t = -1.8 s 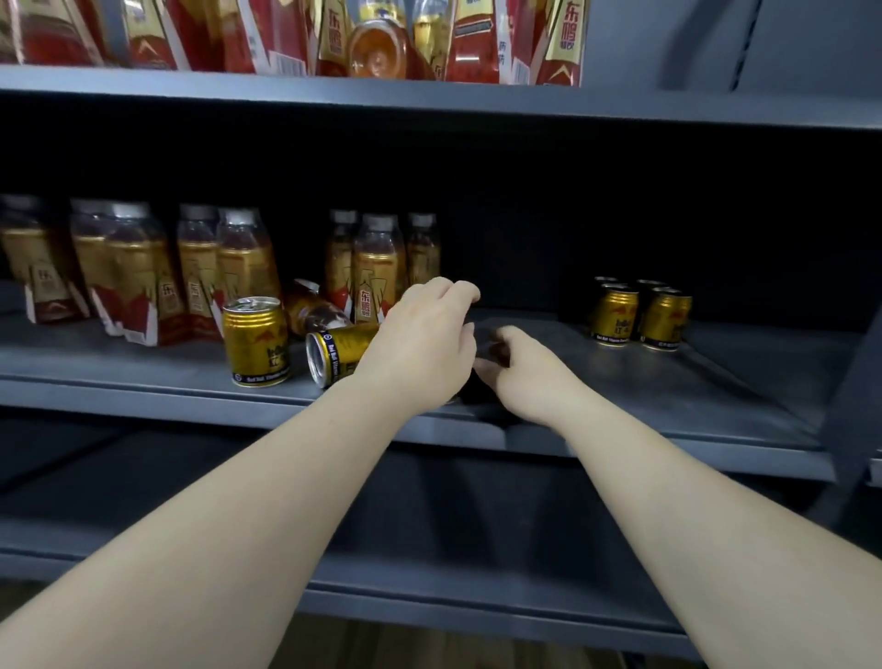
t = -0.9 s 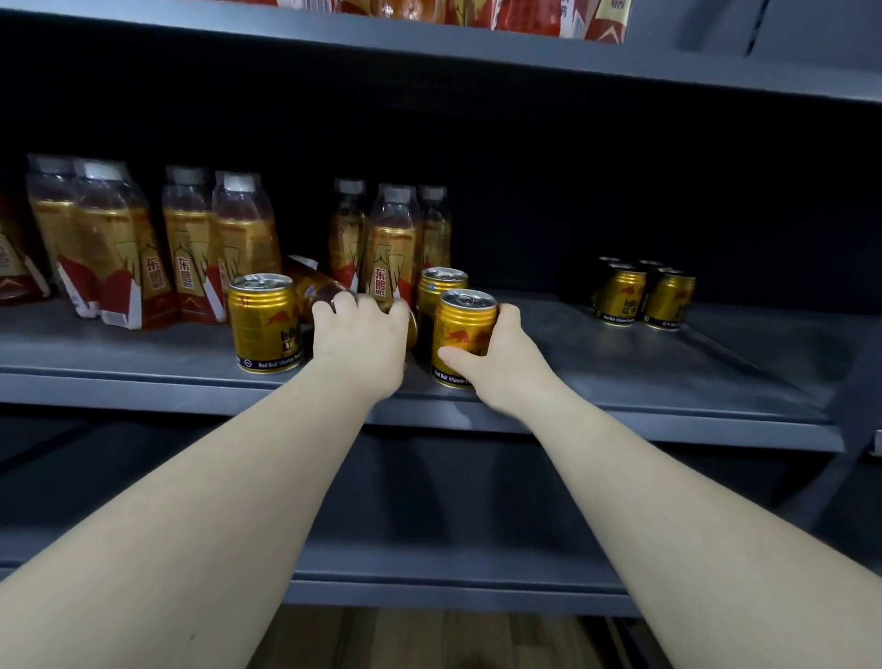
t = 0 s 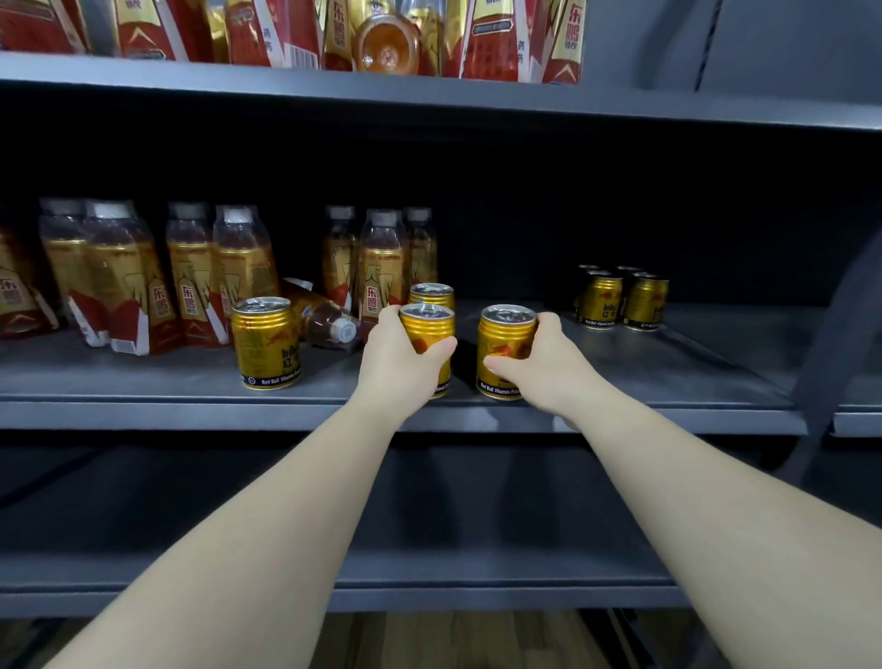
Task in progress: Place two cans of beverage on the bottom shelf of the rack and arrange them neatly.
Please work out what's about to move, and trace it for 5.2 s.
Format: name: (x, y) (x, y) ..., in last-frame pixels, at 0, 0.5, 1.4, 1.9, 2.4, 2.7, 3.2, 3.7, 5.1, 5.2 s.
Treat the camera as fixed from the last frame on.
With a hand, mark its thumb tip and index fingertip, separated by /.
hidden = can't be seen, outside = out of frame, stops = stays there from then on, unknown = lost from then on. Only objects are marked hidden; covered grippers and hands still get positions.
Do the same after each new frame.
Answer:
gold Red Bull can: (429, 349) (426, 352) (574, 317) (632, 312) (626, 308) (623, 309) stops
gold Red Bull can: (506, 352) (508, 355) (663, 321) (676, 318) (669, 314) (666, 312) stops
left hand: (448, 331)/(410, 304) (453, 353)/(399, 307) (596, 316)/(550, 288) (650, 313)/(614, 291) (645, 308)/(611, 288) (642, 309)/(609, 289) (641, 312)/(606, 289) (618, 299)/(578, 274) (358, 370)/(348, 328) (342, 367)/(332, 330)
right hand: (486, 352)/(523, 321) (495, 333)/(519, 323) (646, 309)/(669, 291) (668, 306)/(681, 296) (659, 306)/(674, 291) (657, 306)/(674, 291) (654, 309)/(672, 295) (703, 290)/(721, 280) (418, 358)/(432, 340) (416, 357)/(432, 338)

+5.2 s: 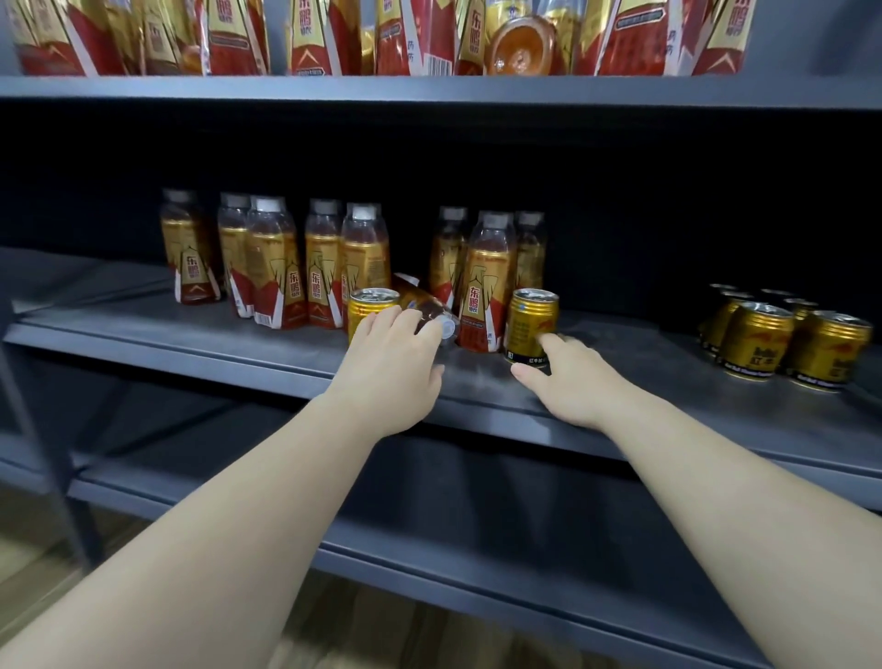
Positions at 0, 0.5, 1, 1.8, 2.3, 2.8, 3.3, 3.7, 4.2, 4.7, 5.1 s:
gold Red Bull can: (371, 314) (376, 319) (410, 319) (602, 356) (601, 356) (603, 355) (640, 355) (763, 362) (781, 361) stops
gold Red Bull can: (532, 327) (530, 326) (537, 325) (693, 361) (694, 360) (691, 362) (736, 360) outside outside (858, 372) (857, 371)
left hand: (439, 362)/(433, 325) (410, 333)/(335, 295) (440, 324)/(390, 287) (627, 370)/(593, 322) (619, 376)/(588, 316) (639, 370)/(593, 320) (673, 365)/(627, 316) (807, 374)/(753, 323) (822, 371)/(756, 323) stops
right hand: (512, 362)/(529, 344) (506, 330)/(551, 308) (520, 327)/(556, 299) (686, 354)/(713, 326) (687, 350)/(704, 327) (725, 327)/(714, 326) (715, 357)/(750, 325) (860, 368)/outside (856, 364)/outside (829, 360)/outside (826, 362)/outside

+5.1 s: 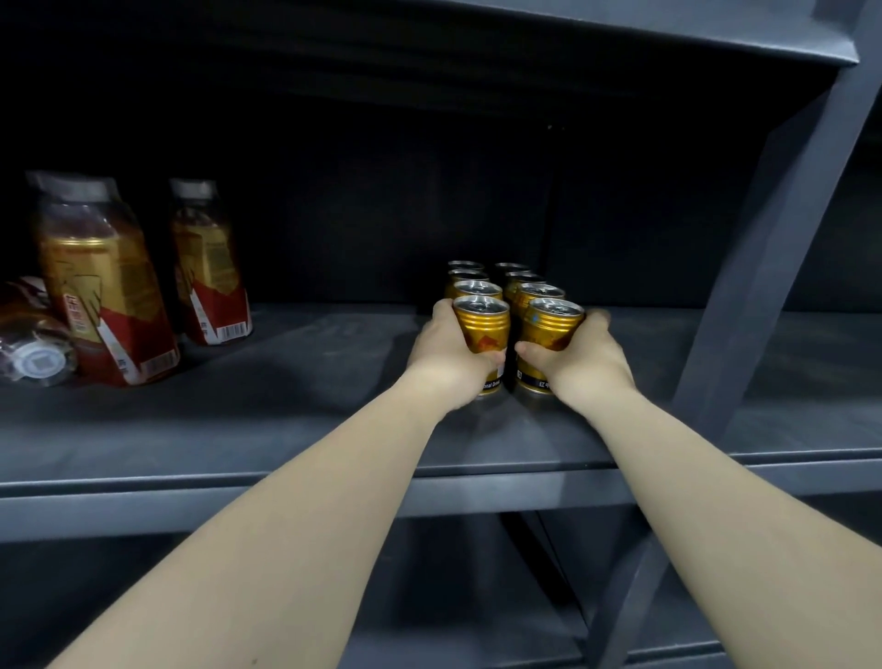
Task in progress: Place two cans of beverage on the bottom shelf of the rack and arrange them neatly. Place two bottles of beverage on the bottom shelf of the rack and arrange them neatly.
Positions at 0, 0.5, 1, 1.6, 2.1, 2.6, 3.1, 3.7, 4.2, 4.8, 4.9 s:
left hand: (507, 350)/(464, 303) (509, 352)/(464, 302) (513, 350)/(463, 301) (477, 362)/(451, 306) (476, 354)/(448, 307) (394, 387)/(357, 336) (149, 451)/(131, 394) outside (41, 457)/(20, 402) (116, 353)/(67, 316) (120, 342)/(63, 304)
right hand: (519, 341)/(574, 322) (520, 339)/(574, 320) (519, 340)/(574, 318) (536, 364)/(575, 323) (532, 361)/(576, 328) (454, 395)/(499, 352) (206, 442)/(282, 374) (81, 471)/(187, 388) (115, 436)/(206, 367) (171, 321)/(217, 290) (184, 302)/(228, 278)

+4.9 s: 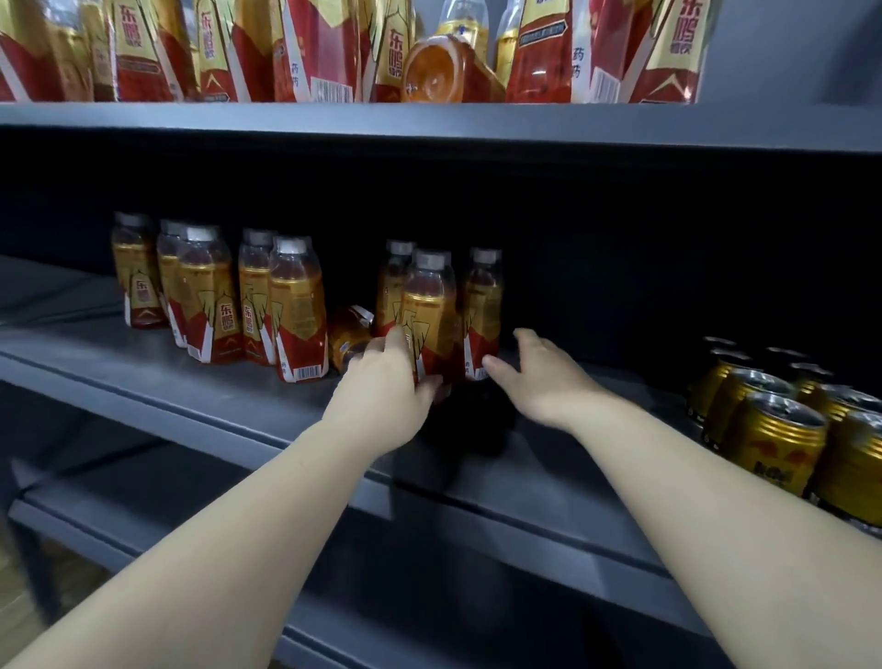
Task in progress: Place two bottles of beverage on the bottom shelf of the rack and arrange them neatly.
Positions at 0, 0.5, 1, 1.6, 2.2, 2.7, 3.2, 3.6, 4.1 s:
gold and red drink bottle: (430, 317) (430, 325) (431, 327) (431, 329) (439, 325) (436, 329) (329, 350) (163, 358) (1, 340)
gold and red drink bottle: (481, 313) (481, 313) (483, 313) (494, 323) (495, 322) (492, 341) (404, 354) (282, 356) (114, 333)
left hand: (439, 378)/(404, 341) (457, 340)/(392, 276) (454, 337)/(409, 293) (460, 361)/(408, 301) (460, 347)/(413, 298) (452, 360)/(406, 297) (357, 377)/(300, 321) (212, 381)/(136, 332) (52, 359)/outside
right hand: (484, 353)/(507, 334) (479, 324)/(493, 343) (454, 326)/(478, 330) (479, 338)/(489, 329) (473, 330)/(497, 326) (462, 347)/(499, 329) (375, 362)/(420, 331) (246, 365)/(306, 331) (74, 342)/(147, 307)

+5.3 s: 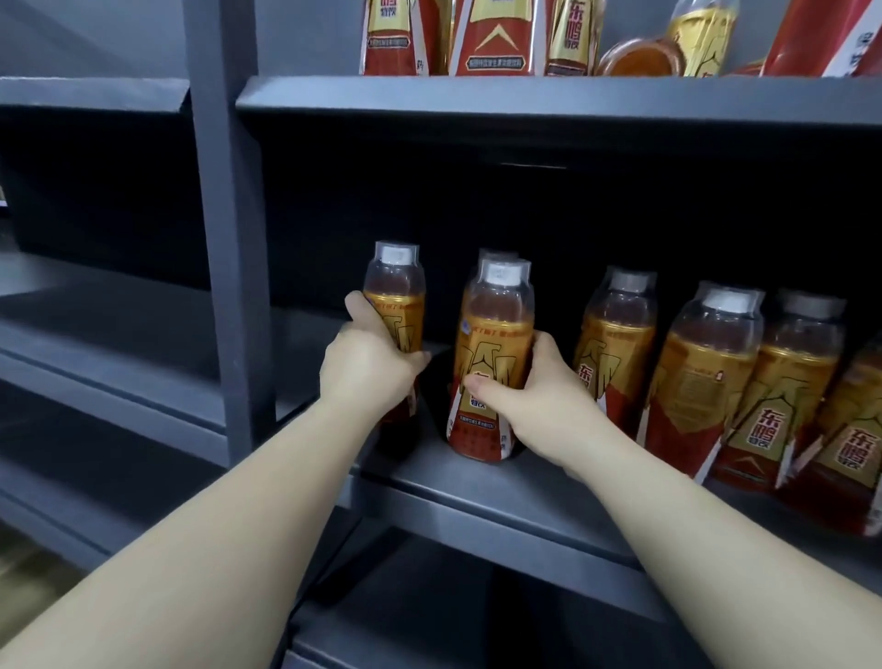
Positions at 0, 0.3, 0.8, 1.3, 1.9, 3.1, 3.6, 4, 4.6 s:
gold and red drink bottle: (394, 331) (394, 326) (393, 326) (395, 319) (381, 317) (392, 310) (408, 301) (409, 300) (427, 287)
gold and red drink bottle: (492, 360) (492, 359) (490, 360) (470, 353) (448, 348) (468, 325) (470, 315) (471, 311) (474, 295)
left hand: (428, 348)/(371, 312) (430, 345)/(372, 306) (431, 346)/(366, 297) (423, 342)/(364, 293) (412, 334)/(352, 288) (422, 329)/(367, 281) (433, 323)/(393, 305) (426, 350)/(391, 312) (436, 332)/(408, 300)
right hand: (466, 371)/(501, 339) (466, 371)/(503, 336) (451, 374)/(507, 336) (429, 360)/(487, 334) (409, 358)/(464, 333) (437, 331)/(479, 309) (442, 322)/(478, 319) (444, 342)/(492, 324) (462, 331)/(480, 328)

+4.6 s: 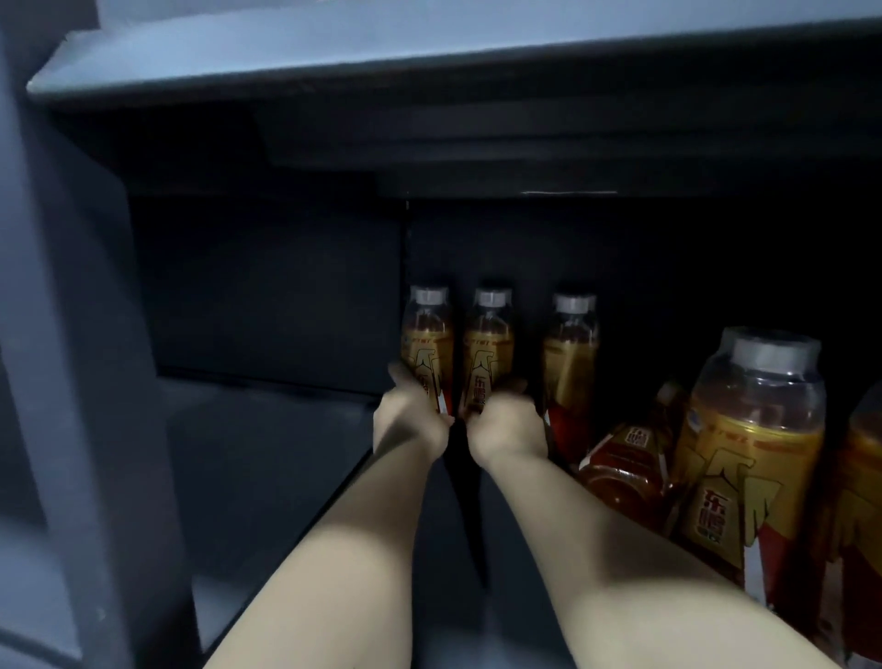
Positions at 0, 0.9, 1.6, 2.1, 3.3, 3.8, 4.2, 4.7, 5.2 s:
gold and red drink bottle: (744, 469) (744, 469) (744, 469) (744, 469) (744, 469) (744, 469) (744, 469) (726, 460) (634, 499)
gold and red drink bottle: (854, 524) (854, 524) (854, 524) (854, 524) (854, 524) (854, 524) (854, 524) (877, 501) (789, 530)
left hand: (444, 413)/(403, 373) (449, 407)/(408, 373) (443, 455)/(429, 421) (474, 473)/(454, 437) (798, 592)/(660, 469) (801, 598)/(664, 450) (807, 581)/(671, 443) (762, 548)/(657, 430) (691, 592)/(578, 485)
right hand: (477, 408)/(499, 400) (479, 405)/(505, 388) (462, 418)/(494, 410) (482, 417)/(501, 405) outside outside outside (827, 581)/outside (747, 616)/(849, 541)

